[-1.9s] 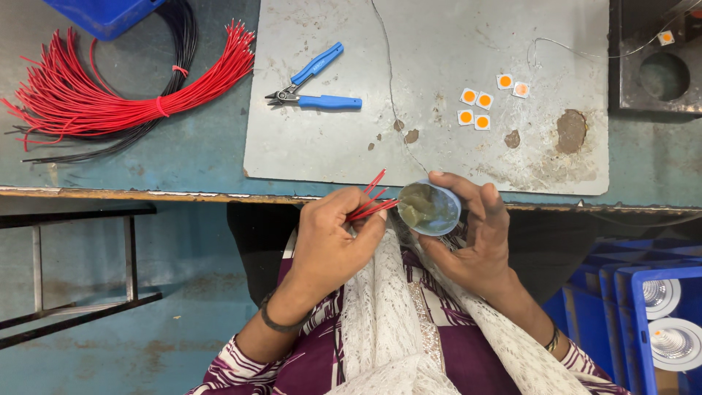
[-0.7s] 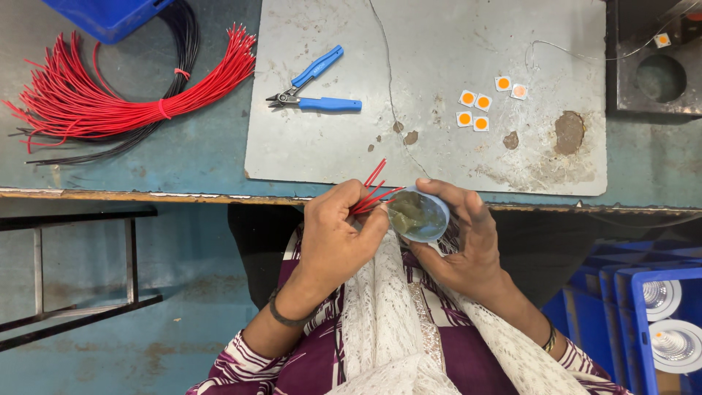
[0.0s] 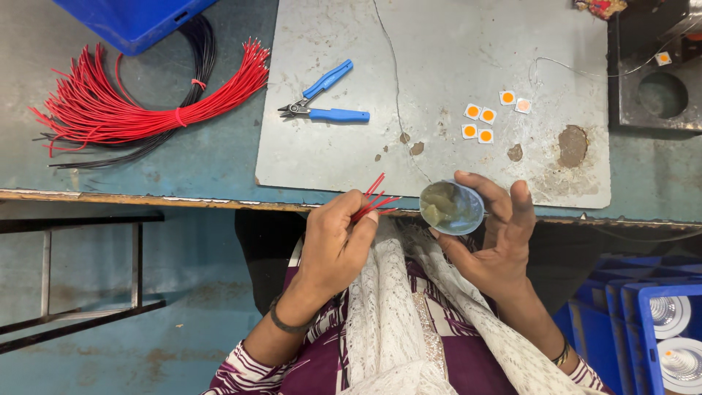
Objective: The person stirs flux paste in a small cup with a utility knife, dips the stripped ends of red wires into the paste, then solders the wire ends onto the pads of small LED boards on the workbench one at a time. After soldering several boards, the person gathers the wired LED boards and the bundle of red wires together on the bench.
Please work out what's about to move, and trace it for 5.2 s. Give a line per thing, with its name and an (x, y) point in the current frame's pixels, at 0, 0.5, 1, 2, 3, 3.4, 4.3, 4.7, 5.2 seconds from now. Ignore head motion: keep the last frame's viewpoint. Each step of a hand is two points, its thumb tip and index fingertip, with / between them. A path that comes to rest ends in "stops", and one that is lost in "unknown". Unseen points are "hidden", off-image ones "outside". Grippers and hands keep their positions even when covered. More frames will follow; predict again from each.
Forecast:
small blue cup of flux paste: (452, 207) (462, 209) (440, 227) (445, 219) (446, 222) (445, 223) (439, 226) (434, 226) (444, 219)
small bunch of red wires: (370, 204) (384, 227) (397, 241) (407, 245) (413, 244) (413, 245) (412, 248) (412, 247) (401, 245)
left hand: (371, 213)/(363, 223) (377, 231)/(356, 243) (385, 239)/(366, 249) (393, 243)/(373, 254) (401, 243)/(378, 254) (401, 243)/(379, 255) (401, 249)/(385, 259) (401, 248)/(389, 257) (389, 244)/(368, 256)
right hand: (434, 233)/(521, 185) (445, 234)/(536, 188) (431, 247)/(507, 209) (437, 249)/(522, 178) (437, 250)/(523, 179) (437, 251)/(522, 179) (432, 252)/(510, 187) (429, 253)/(502, 191) (438, 248)/(514, 178)

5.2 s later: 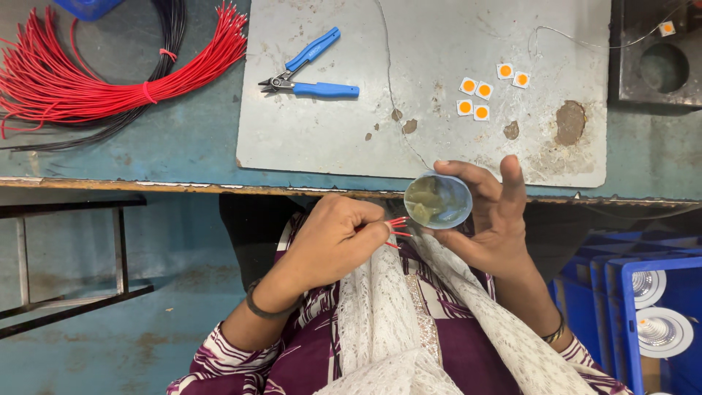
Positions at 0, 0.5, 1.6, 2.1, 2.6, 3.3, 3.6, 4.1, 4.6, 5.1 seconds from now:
small blue cup of flux paste: (438, 201) (452, 184) (471, 15) (464, 9) stops
small bunch of red wires: (393, 228) (389, 218) (336, 204) (195, 252) (294, 86) (311, 99) stops
white LED board with orange centre: (464, 108) (464, 108) (464, 108) (464, 108) (464, 108) (459, 124) stops
left hand: (380, 227)/(359, 239) (381, 224)/(379, 232) (329, 232)/(342, 229) (166, 272)/(147, 250) (310, 104)/(300, 89) (439, 92)/(427, 89) (423, 118)/(421, 112) (426, 141)/(418, 135) (425, 142)/(420, 133) (430, 146)/(432, 133)
right hand: (430, 229)/(511, 158) (437, 222)/(529, 125) (465, 46)/outside (453, 39)/(471, 1) (494, 74)/(492, 59) (475, 137)/(462, 108) (459, 144)/(475, 106) (477, 148)/(504, 111) (602, 181)/(643, 162) outside

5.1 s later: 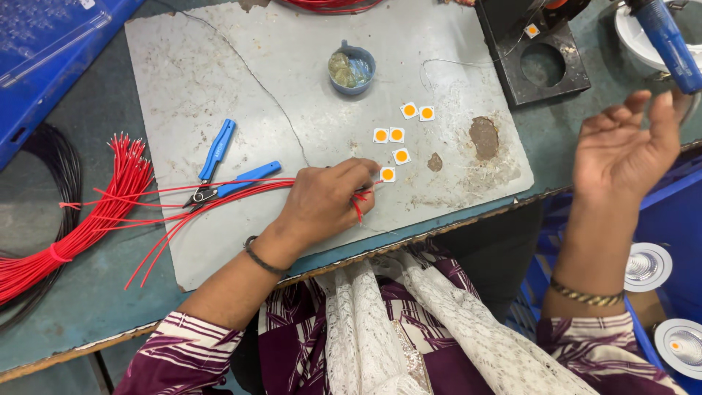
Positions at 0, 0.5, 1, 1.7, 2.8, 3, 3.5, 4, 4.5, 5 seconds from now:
blue-handled soldering iron: (656, 24) (665, 40) (657, 175) (584, 180) (507, 205) (504, 210) (499, 242) (488, 245) (489, 234) (488, 231)
right hand: (661, 106)/(673, 99) outside (677, 166)/(639, 163) (607, 171)/(578, 166) (511, 196)/(506, 191) (504, 201)/(499, 195) (501, 246)/(504, 223) (484, 241)/(489, 223) (485, 232)/(487, 216) (483, 225)/(483, 209)

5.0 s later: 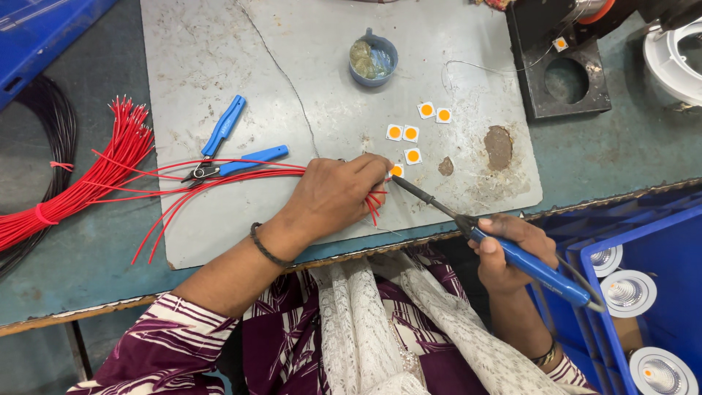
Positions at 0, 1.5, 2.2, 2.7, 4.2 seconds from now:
small bunch of red wires: (239, 176) (241, 176) (244, 178) (240, 176) (221, 175)
blue-handled soldering iron: (494, 242) (512, 195) (514, 196) (529, 201) (471, 141)
white LED board with orange centre: (396, 171) (396, 171) (396, 171) (396, 171) (348, 80)
left hand: (380, 191)/(379, 174) (378, 188)/(380, 180) (380, 191)/(385, 181) (384, 196)/(381, 182) (327, 112)/(324, 102)
right hand: (486, 236)/(487, 220) (489, 182)/(486, 177) (493, 183)/(490, 180) (519, 189)/(513, 187) (448, 172)/(455, 163)

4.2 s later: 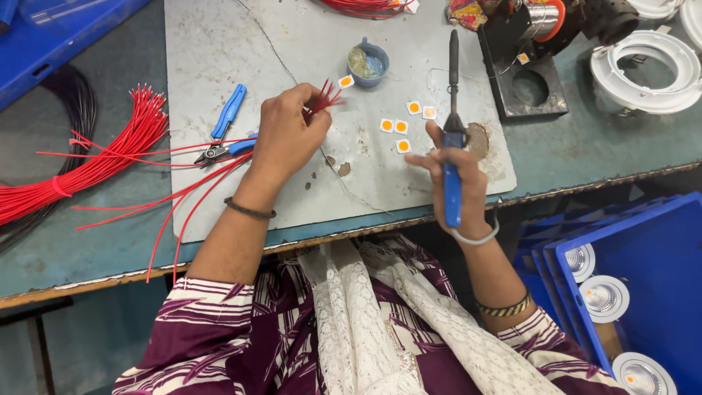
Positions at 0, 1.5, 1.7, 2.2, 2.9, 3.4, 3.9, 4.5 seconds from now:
small bunch of red wires: (225, 167) (183, 165) (245, 119) (239, 159) (237, 164) (248, 167) stops
blue-handled soldering iron: (453, 137) (453, 102) (440, 97) (440, 127) (409, 138) (425, 153) (488, 175) (502, 200)
white LED board with orange centre: (346, 81) (322, 79) stops
white LED board with orange centre: (386, 125) (386, 125) (386, 125) (379, 155) (391, 170) (393, 178) stops
left hand: (325, 112)/(322, 104) (313, 146)/(313, 143) (259, 136)/(265, 130) (350, 140)/(351, 134) (358, 169)/(354, 162) (374, 192)/(381, 179) (372, 191)/(387, 178) (372, 191)/(389, 178)
right hand: (433, 166)/(440, 157) (432, 146)/(444, 120) (425, 139)/(429, 104) (421, 168)/(425, 141) (399, 174)/(402, 146) (398, 188)/(416, 159) (492, 195)/(497, 166) (507, 188)/(497, 190)

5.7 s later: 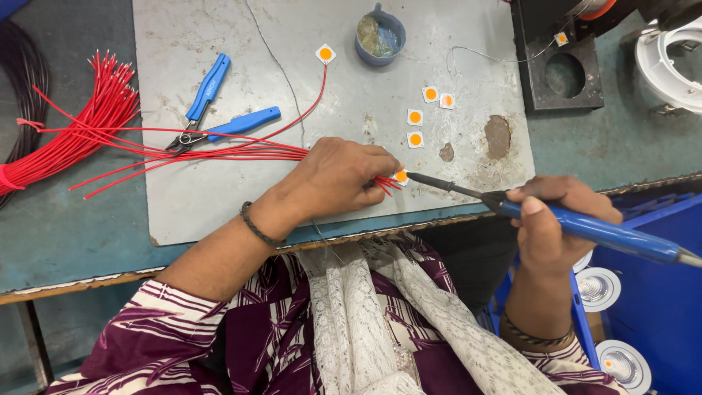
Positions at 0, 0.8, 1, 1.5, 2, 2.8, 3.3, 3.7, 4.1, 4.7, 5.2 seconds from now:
small bunch of red wires: (236, 153) (244, 152) (244, 152) (243, 153) (244, 150) (218, 152) (229, 159) (231, 158) stops
blue-handled soldering iron: (532, 212) (571, 107) (571, 83) (563, 54) (574, 71) (505, 151) (437, 122) (427, 134) (455, 139) (576, 42) (569, 42)
white LED board with orange centre: (400, 176) (400, 176) (400, 176) (400, 176) (400, 176) (345, 57) stops
white LED board with orange centre: (416, 139) (416, 139) (416, 139) (416, 139) (416, 139) (416, 139) (399, 156) (396, 164) stops
left hand: (377, 186)/(393, 172) (376, 187)/(391, 173) (376, 187)/(394, 171) (377, 187)/(393, 171) (376, 187)/(392, 172) (340, 97)/(334, 92) (361, 146)/(361, 132) (373, 169)/(371, 162) (375, 180)/(373, 168) stops
right hand: (531, 200)/(522, 199) (579, 82)/(566, 94) (577, 62)/(574, 70) (580, 33)/(588, 34) (590, 55)/(581, 58) (522, 170)/(512, 143) (423, 154)/(426, 129) (398, 172)/(413, 142) (438, 161)/(453, 130) (569, 23)/(578, 25) (555, 19)/(554, 31)

